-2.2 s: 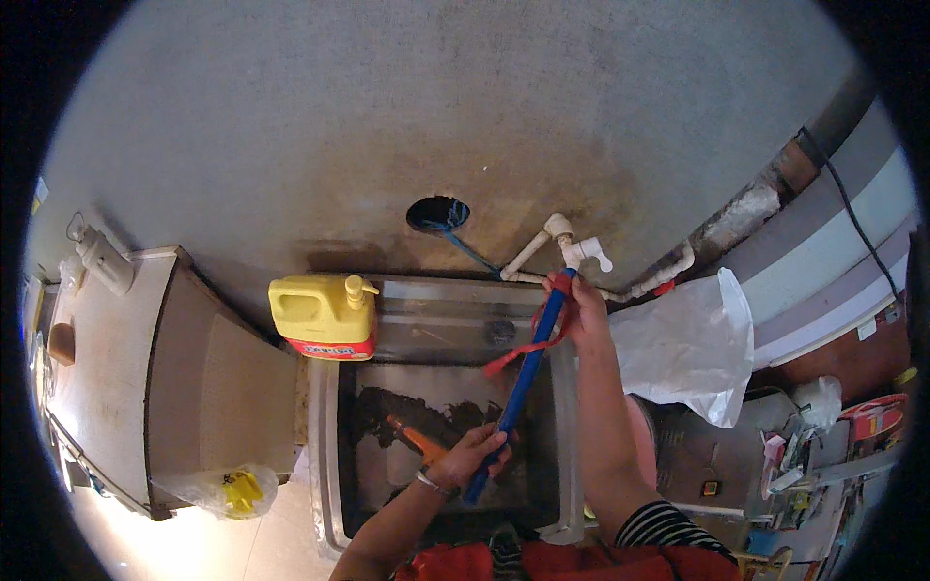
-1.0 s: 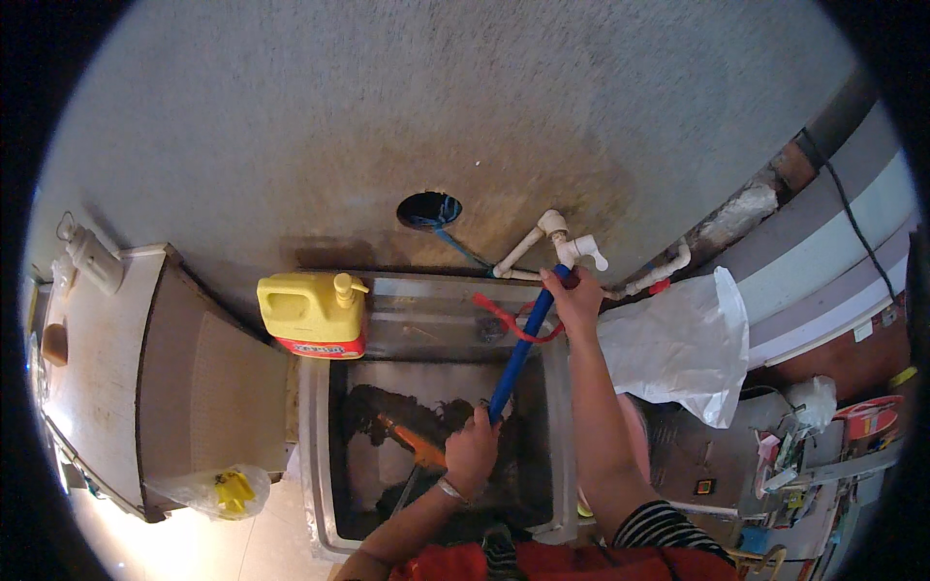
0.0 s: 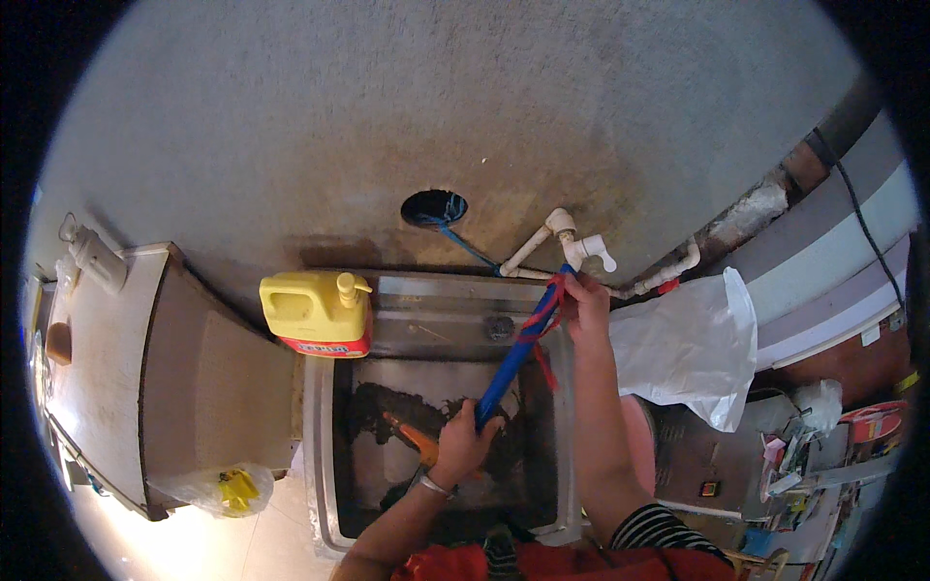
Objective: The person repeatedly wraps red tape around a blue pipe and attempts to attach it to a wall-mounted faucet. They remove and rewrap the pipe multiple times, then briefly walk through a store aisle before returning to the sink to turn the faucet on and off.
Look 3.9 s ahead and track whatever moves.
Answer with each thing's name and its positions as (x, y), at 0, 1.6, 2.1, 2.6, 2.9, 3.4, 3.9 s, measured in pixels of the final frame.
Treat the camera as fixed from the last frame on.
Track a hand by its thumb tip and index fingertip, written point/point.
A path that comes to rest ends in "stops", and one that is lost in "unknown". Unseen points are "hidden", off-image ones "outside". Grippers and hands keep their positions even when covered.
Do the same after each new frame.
left hand: (500, 420)/(481, 411) (513, 414)/(501, 413) (501, 410)/(491, 408) (513, 409)/(500, 407) (501, 401)/(482, 391) (508, 399)/(506, 408) (506, 402)/(497, 391)
right hand: (569, 274)/(565, 269) (570, 275)/(585, 267) (576, 277)/(565, 265) (582, 279)/(593, 272) (565, 270)/(578, 262) (578, 277)/(570, 261) (567, 273)/(566, 260)

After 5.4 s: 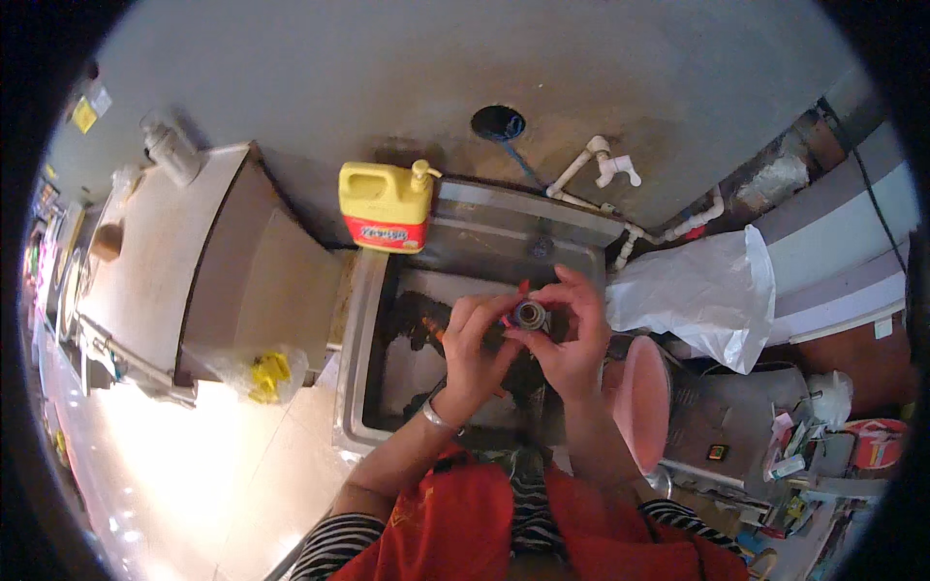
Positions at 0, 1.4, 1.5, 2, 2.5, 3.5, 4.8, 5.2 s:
blue hose with red ribbon: (520, 320) (491, 369) (492, 367) (525, 423) (529, 460) (493, 418) (438, 434) (503, 434)
small white faucet nozzle: (530, 314) (451, 339) (453, 338) (537, 386) (534, 481) (521, 433) (577, 445) (557, 441)
left hand: (518, 336)/(514, 296) (478, 369)/(478, 349) (481, 366)/(480, 346) (532, 413)/(536, 367) (534, 471)/(551, 442) (520, 438)/(523, 399) (523, 446)/(543, 415) (524, 444)/(528, 417)
right hand: (510, 330)/(561, 269) (495, 392)/(500, 352) (493, 386)/(501, 348) (515, 404)/(523, 363) (511, 470)/(526, 435) (544, 457)/(555, 433) (571, 479)/(567, 436) (555, 484)/(568, 411)

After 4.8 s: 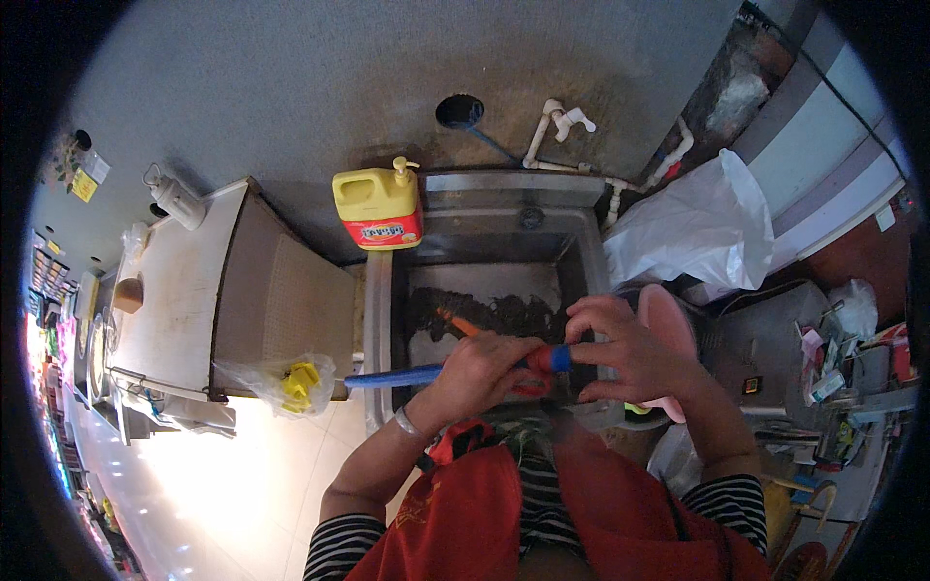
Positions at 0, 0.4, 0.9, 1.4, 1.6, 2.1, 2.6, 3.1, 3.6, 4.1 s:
blue hose with red ribbon: (443, 373) (501, 359) (513, 375) (303, 421) (295, 498) outside outside outside outside outside
small white faucet nozzle: (573, 356) (545, 348) (520, 385) (200, 451) (207, 549) hidden hidden outside outside outside
left hand: (527, 375)/(538, 339) (523, 367)/(520, 338) (520, 392)/(516, 360) (248, 454)/(255, 434) (223, 526)/(254, 532) outside outside outside outside outside
right hand: (581, 401)/(565, 355) (557, 396)/(551, 317) (500, 418)/(492, 350) outside outside outside unknown

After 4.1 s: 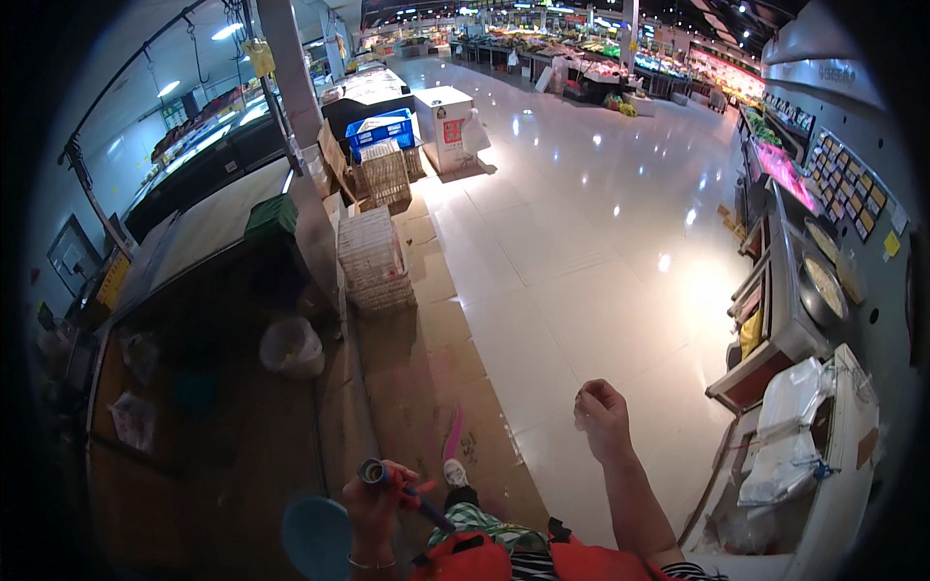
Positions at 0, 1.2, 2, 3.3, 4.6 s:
blue hose with red ribbon: (413, 498) (380, 189) (454, 108) (479, 84) (462, 70)
small white faucet nozzle: (372, 472) (362, 182) (454, 108) (477, 84) (459, 70)
left hand: (396, 481)/(397, 472) (373, 183)/(370, 184) (455, 110)/(454, 104) (480, 85)/(478, 83) (462, 71)/(460, 69)
right hand: (581, 397)/(581, 397) (466, 219)/(466, 221) (516, 179)/(516, 179) (542, 122)/(545, 125) (491, 90)/(491, 92)

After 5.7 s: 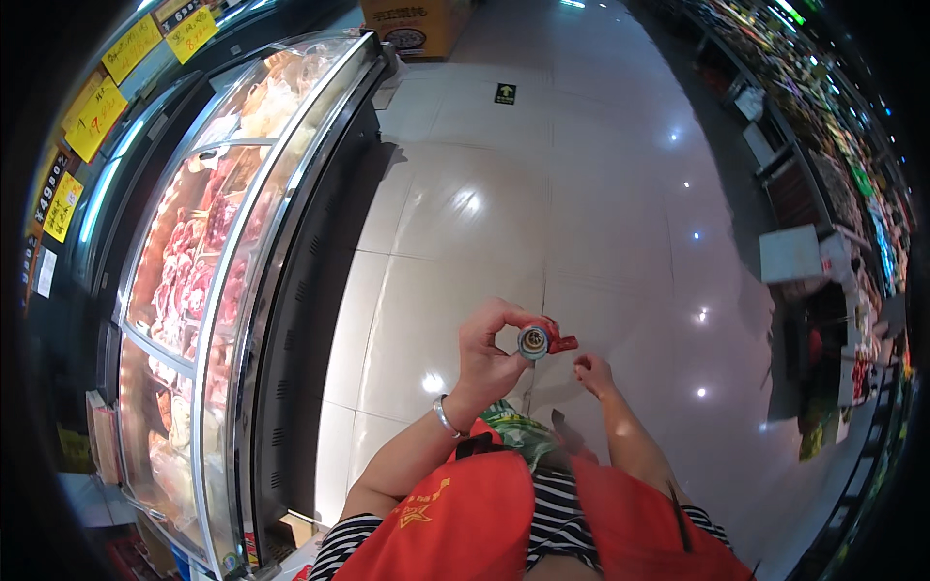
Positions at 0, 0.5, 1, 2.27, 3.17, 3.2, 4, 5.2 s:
blue hose with red ribbon: (545, 338) (558, 133) (565, 61) outside (563, 2) (564, 4) (534, 73) (612, 519)
small white faucet nozzle: (533, 341) (541, 127) (553, 57) outside outside outside (526, 71) outside
left hand: (547, 340)/(537, 325) (557, 134)/(547, 125) (563, 62)/(557, 56) outside (555, 1)/outside (555, 4)/(550, 0) (535, 75)/(525, 88) (625, 550)/(608, 545)
right hand: (575, 367)/(575, 365) (609, 284)/(607, 284) (617, 199)/(615, 201) outside outside outside (541, 61)/(539, 71) outside

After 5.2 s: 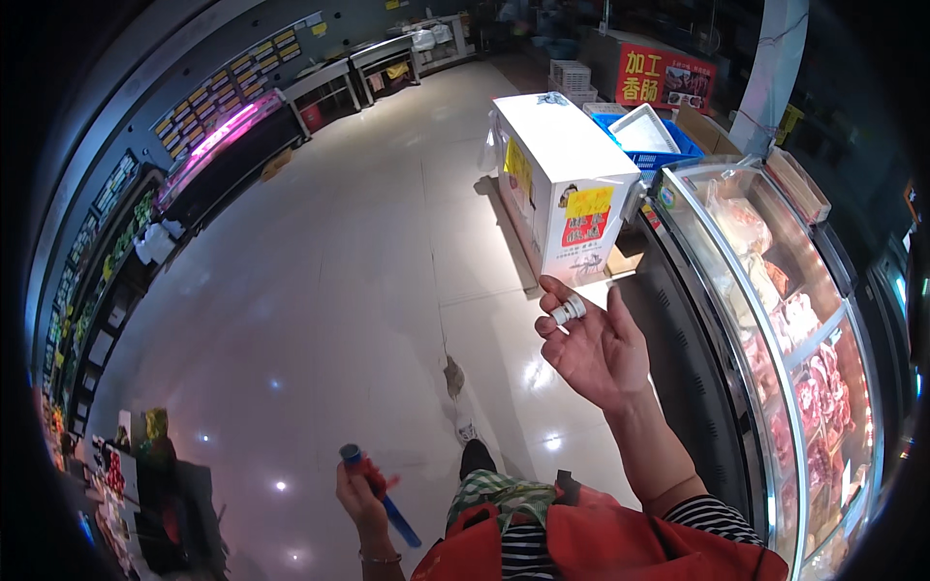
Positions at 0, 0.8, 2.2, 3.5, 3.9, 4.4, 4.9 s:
blue hose with red ribbon: (381, 497) (382, 259) (363, 171) (446, 87) (502, 51) (479, 66) (503, 36)
small white faucet nozzle: (568, 311) (474, 114) hidden (521, 41) (539, 34) (530, 26) (526, 20)
left hand: (351, 464)/(368, 460) (386, 241)/(388, 246) (366, 167)/(362, 170) (449, 86)/(449, 88) (501, 51)/(500, 52) (481, 66)/(481, 68) (503, 36)/(502, 37)
right hand: (609, 291)/(552, 287) (466, 119)/(474, 110) (427, 27)/(429, 22) (520, 41)/(521, 41) (539, 33)/(540, 34) (529, 26)/(529, 27) (525, 19)/(525, 21)

